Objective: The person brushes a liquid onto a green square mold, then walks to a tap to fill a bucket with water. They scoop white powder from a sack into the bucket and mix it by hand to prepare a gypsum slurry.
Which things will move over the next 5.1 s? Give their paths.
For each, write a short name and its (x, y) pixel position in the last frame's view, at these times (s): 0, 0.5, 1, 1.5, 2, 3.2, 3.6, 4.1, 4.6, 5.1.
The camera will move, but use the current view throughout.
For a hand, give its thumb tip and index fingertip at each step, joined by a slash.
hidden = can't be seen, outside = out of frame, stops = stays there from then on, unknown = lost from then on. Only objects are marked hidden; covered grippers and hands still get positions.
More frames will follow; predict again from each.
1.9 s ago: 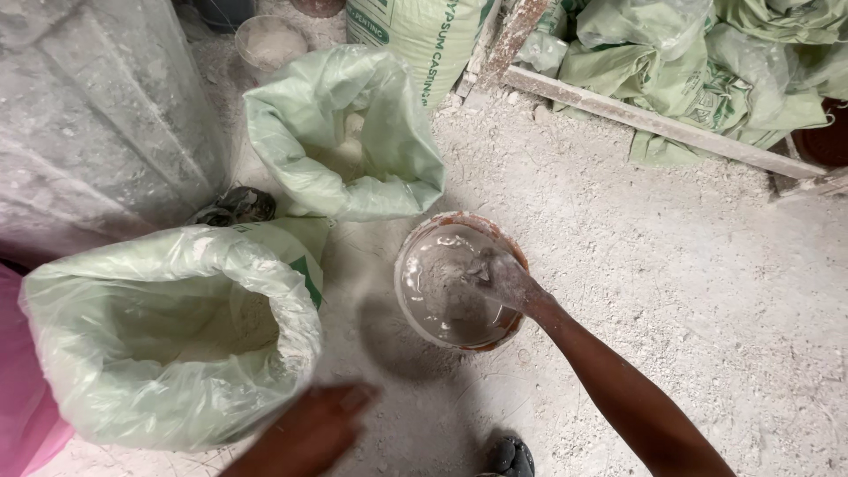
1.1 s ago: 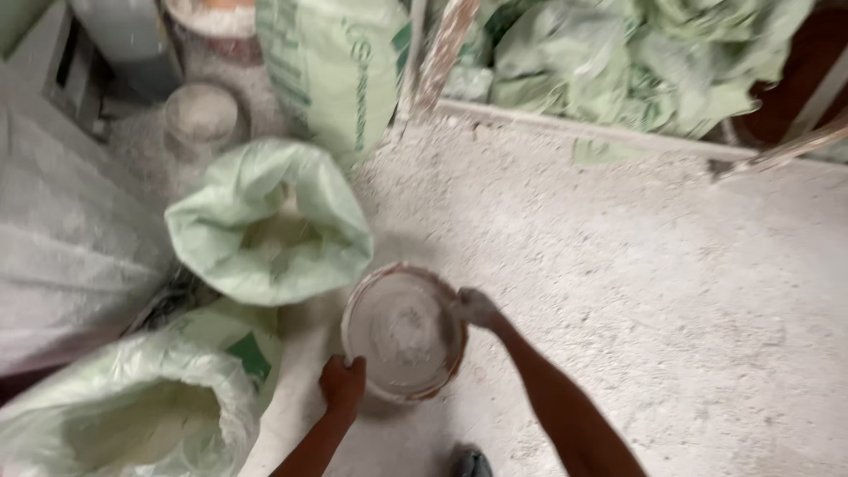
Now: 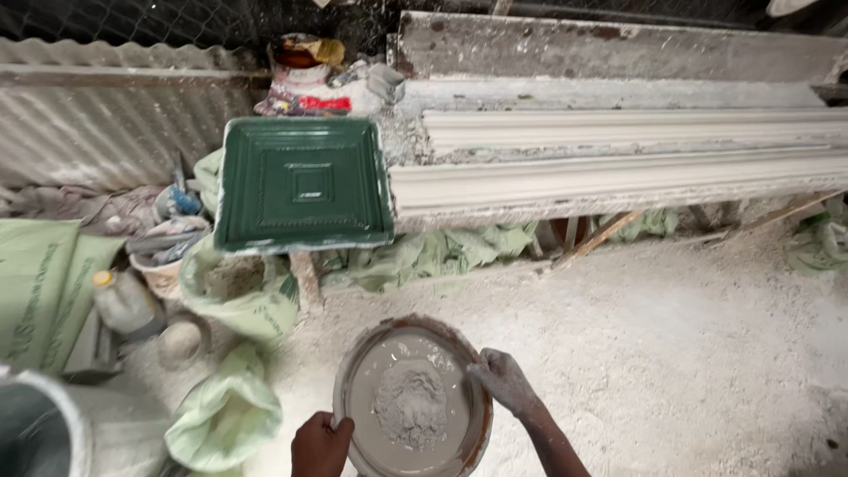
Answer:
round plaster-coated orange bucket: (412, 399) (431, 190) (415, 90) (385, 68) stops
small grey scoop: (384, 83) (384, 83) hidden hidden hidden (434, 78) (442, 146) (395, 149) (395, 138) (395, 138)
left hand: (352, 414)/(340, 420) (371, 208)/(363, 216) (363, 110)/(353, 123) (339, 80)/(330, 91) (343, 87)/(334, 96) (345, 146)/(342, 153) (369, 152)/(361, 160) (364, 145)/(356, 152) (366, 137)/(356, 141) (343, 58)/(319, 56)
right hand: (471, 362)/(478, 371) (486, 186)/(488, 194) (447, 100)/(447, 109) (412, 88)/(413, 98) (412, 89)/(413, 98) (444, 110)/(445, 105) (464, 174)/(463, 172) (415, 180)/(408, 175) (434, 113)/(429, 111) (404, 88)/(398, 87)

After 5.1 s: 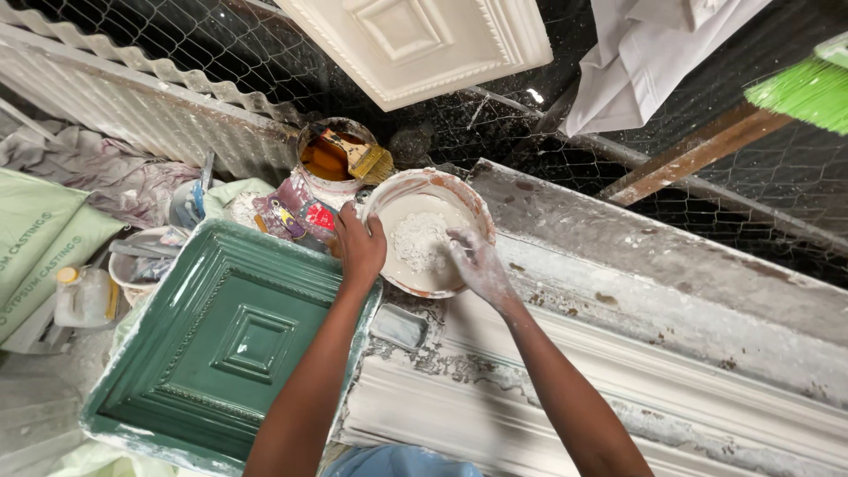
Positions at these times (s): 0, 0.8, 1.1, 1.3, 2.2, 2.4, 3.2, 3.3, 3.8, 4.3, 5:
left hand: (377, 206)/(349, 189) (377, 220)/(358, 211) (386, 224)/(368, 216) stops
right hand: (454, 247)/(451, 236) (447, 235)/(440, 228) (429, 216)/(437, 239) (417, 224)/(419, 228) (398, 253)/(400, 255) (404, 287)/(409, 277) (430, 268)/(434, 269) (430, 260)/(434, 262) (401, 249)/(404, 245) (423, 246)/(424, 248) (413, 254)/(419, 260)

